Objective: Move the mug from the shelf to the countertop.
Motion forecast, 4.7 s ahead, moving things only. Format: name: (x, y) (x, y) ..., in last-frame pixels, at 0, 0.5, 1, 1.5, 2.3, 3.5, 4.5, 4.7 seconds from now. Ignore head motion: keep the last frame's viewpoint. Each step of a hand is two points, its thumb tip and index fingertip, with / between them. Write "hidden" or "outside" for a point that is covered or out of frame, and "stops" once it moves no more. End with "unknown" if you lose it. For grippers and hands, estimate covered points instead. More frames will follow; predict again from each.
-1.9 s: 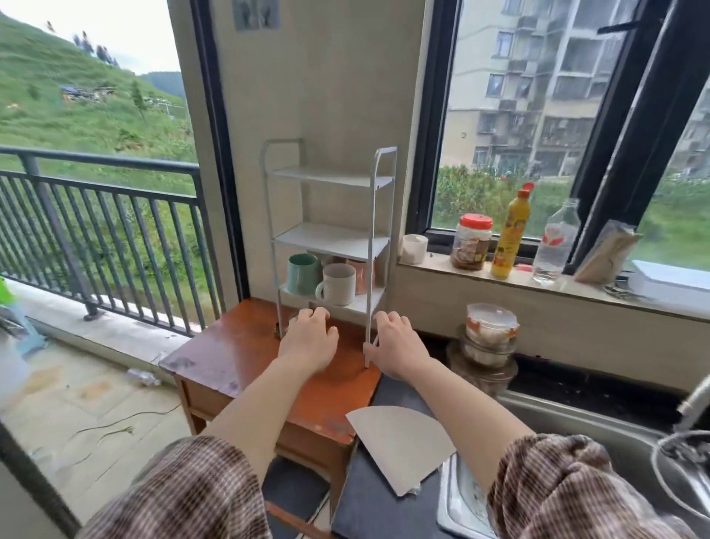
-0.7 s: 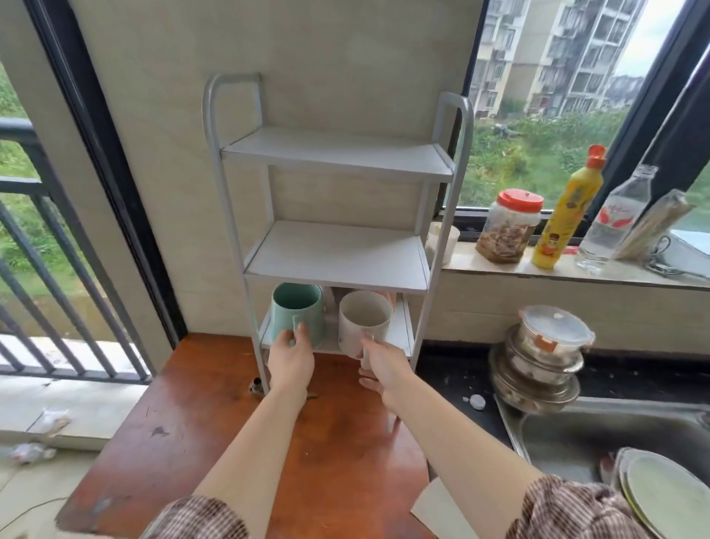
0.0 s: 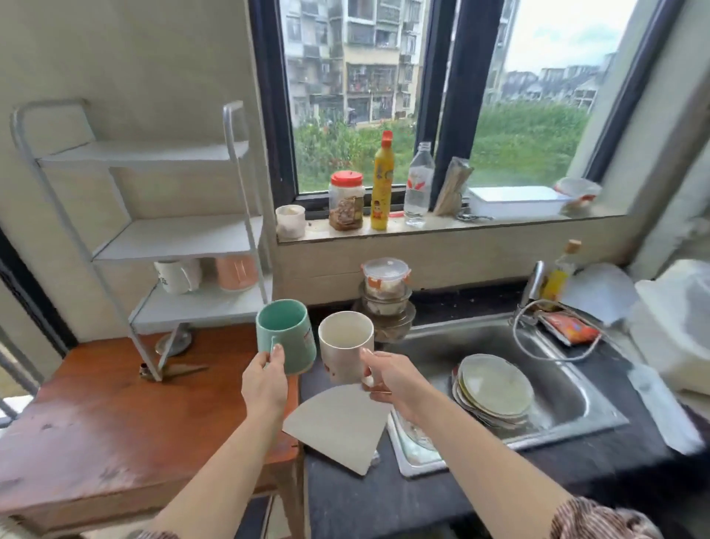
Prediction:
mint green mug: (285, 336) (692, 480) outside outside outside outside outside outside
white mug: (346, 346) outside outside outside hidden outside outside outside
left hand: (278, 345)/(289, 360) (631, 462)/(646, 491) outside outside outside outside outside outside
right hand: (358, 351)/(364, 373) outside outside unknown

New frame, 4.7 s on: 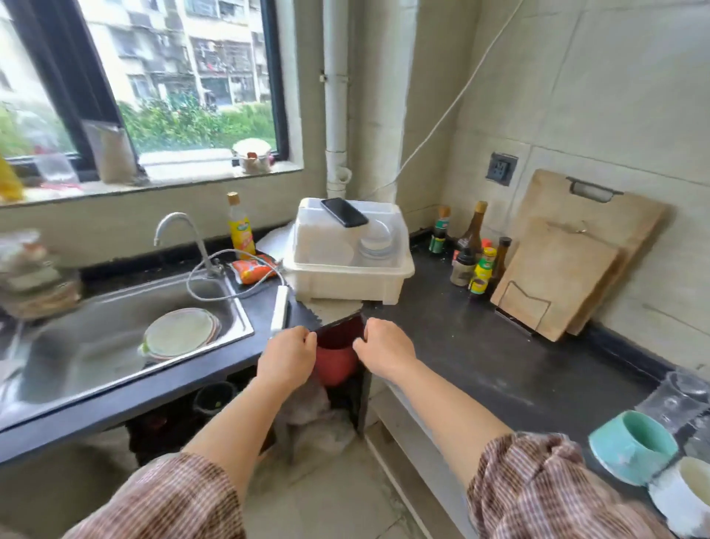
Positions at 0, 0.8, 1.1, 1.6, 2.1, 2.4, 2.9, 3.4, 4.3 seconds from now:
white mug: hidden outside outside outside outside outside outside outside (101, 379)
pink mug: hidden outside outside outside outside outside outside outside (171, 404)
left hand: (310, 331)/(309, 349) outside outside outside outside outside outside outside (72, 370)/(73, 390)
right hand: (359, 335)/(368, 338) outside outside outside outside outside outside outside (149, 392)/(167, 421)

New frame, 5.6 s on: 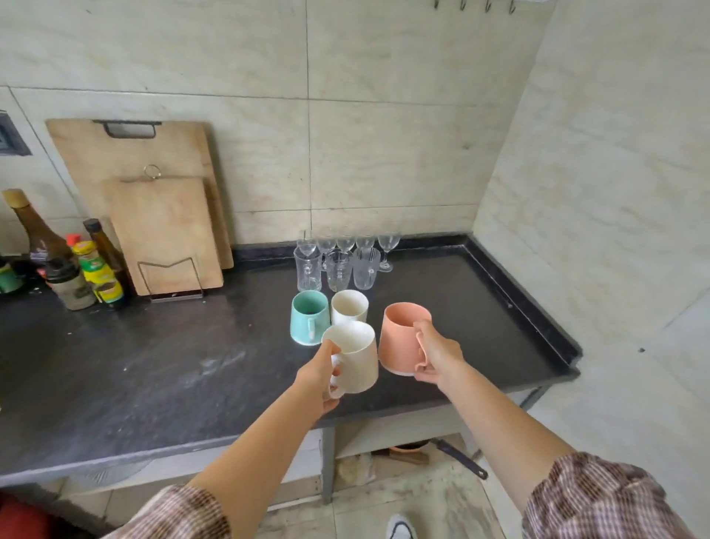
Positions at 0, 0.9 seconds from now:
white mug: (351, 356) (390, 298)
pink mug: (405, 338) (424, 298)
left hand: (334, 336)/(334, 358) (393, 299)/(398, 306)
right hand: (414, 324)/(419, 343) (433, 288)/(435, 305)

